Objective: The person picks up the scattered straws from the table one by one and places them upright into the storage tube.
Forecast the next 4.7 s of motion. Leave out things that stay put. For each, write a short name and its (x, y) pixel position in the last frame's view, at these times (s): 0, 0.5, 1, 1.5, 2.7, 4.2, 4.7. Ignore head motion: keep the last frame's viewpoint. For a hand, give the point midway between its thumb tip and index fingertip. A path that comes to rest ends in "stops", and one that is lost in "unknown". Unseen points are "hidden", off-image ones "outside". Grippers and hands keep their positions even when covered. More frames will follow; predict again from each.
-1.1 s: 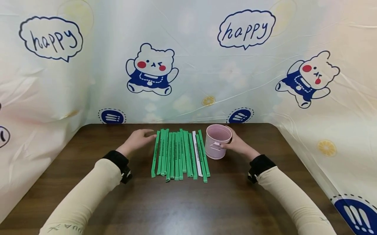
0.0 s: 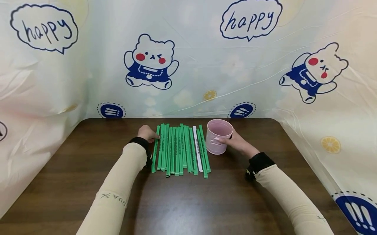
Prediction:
green paper-wrapped straw: (156, 149) (154, 148) (152, 146) (152, 140) (157, 104) (208, 81) (221, 99)
left hand: (151, 137) (150, 135) (146, 132) (148, 127) (153, 91) (205, 72) (219, 91)

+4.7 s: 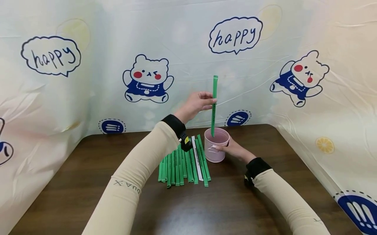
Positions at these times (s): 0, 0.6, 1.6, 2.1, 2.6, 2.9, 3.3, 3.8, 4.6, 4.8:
green paper-wrapped straw: (214, 107) (214, 123) (215, 130) (212, 127) stops
green paper-wrapped straw: (160, 170) (160, 170) (160, 170) (160, 170) (160, 170) (160, 170) (160, 170) (160, 170) (160, 156) (160, 156)
left hand: (211, 100) (210, 117) (211, 130) (208, 124) (169, 99) (158, 111) (158, 130) (155, 140) (156, 145) (156, 144)

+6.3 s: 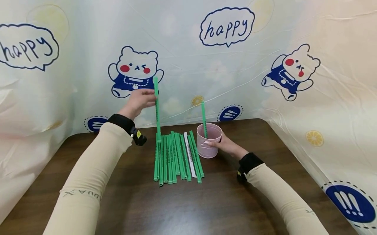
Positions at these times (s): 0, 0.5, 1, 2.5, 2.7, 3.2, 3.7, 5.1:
green paper-wrapped straw: (157, 110) (179, 85) (202, 107) (206, 123) stops
left hand: (151, 94) (171, 73) (195, 95) (199, 116) (198, 107) (157, 91) (140, 115) (151, 144)

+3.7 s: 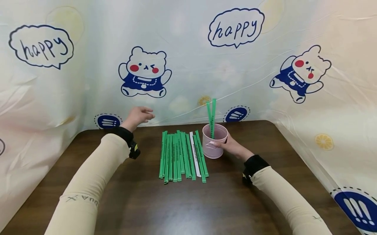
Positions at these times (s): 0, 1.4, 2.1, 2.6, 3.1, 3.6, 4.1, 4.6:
green paper-wrapped straw: (162, 155) (162, 154) (159, 155) (159, 152) (161, 120) (176, 96) (199, 89) (216, 99)
left hand: (148, 113) (158, 142) (157, 143) (153, 136) (155, 106) (169, 81) (193, 76) (212, 87)

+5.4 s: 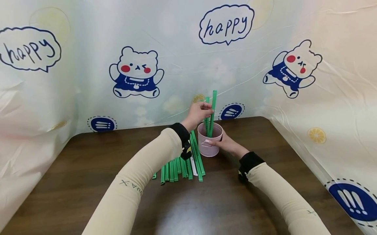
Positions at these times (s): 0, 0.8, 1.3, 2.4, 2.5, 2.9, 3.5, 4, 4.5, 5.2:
green paper-wrapped straw: (213, 116) (205, 120) stops
green paper-wrapped straw: (155, 176) (155, 176) (155, 176) (155, 176) (158, 154) (158, 155) (157, 156) (154, 155) (159, 138) (175, 97)
left hand: (208, 109) (198, 109) (157, 108) (155, 139) (155, 140) (155, 141) (153, 142) (151, 139) (157, 121) (171, 79)

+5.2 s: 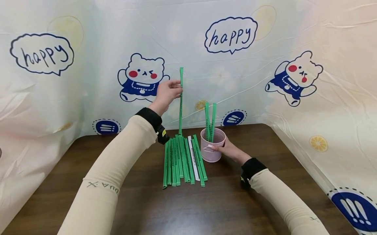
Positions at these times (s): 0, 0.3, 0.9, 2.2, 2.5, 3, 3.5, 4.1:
green paper-wrapped straw: (181, 102) (194, 96) (213, 115) (206, 124) stops
green paper-wrapped straw: (166, 164) (166, 164) (166, 164) (166, 164) (166, 164) (166, 164) (166, 164) (170, 157)
left hand: (177, 85) (189, 80) (208, 103) (195, 108) (176, 96) (157, 122) (160, 140) (161, 145)

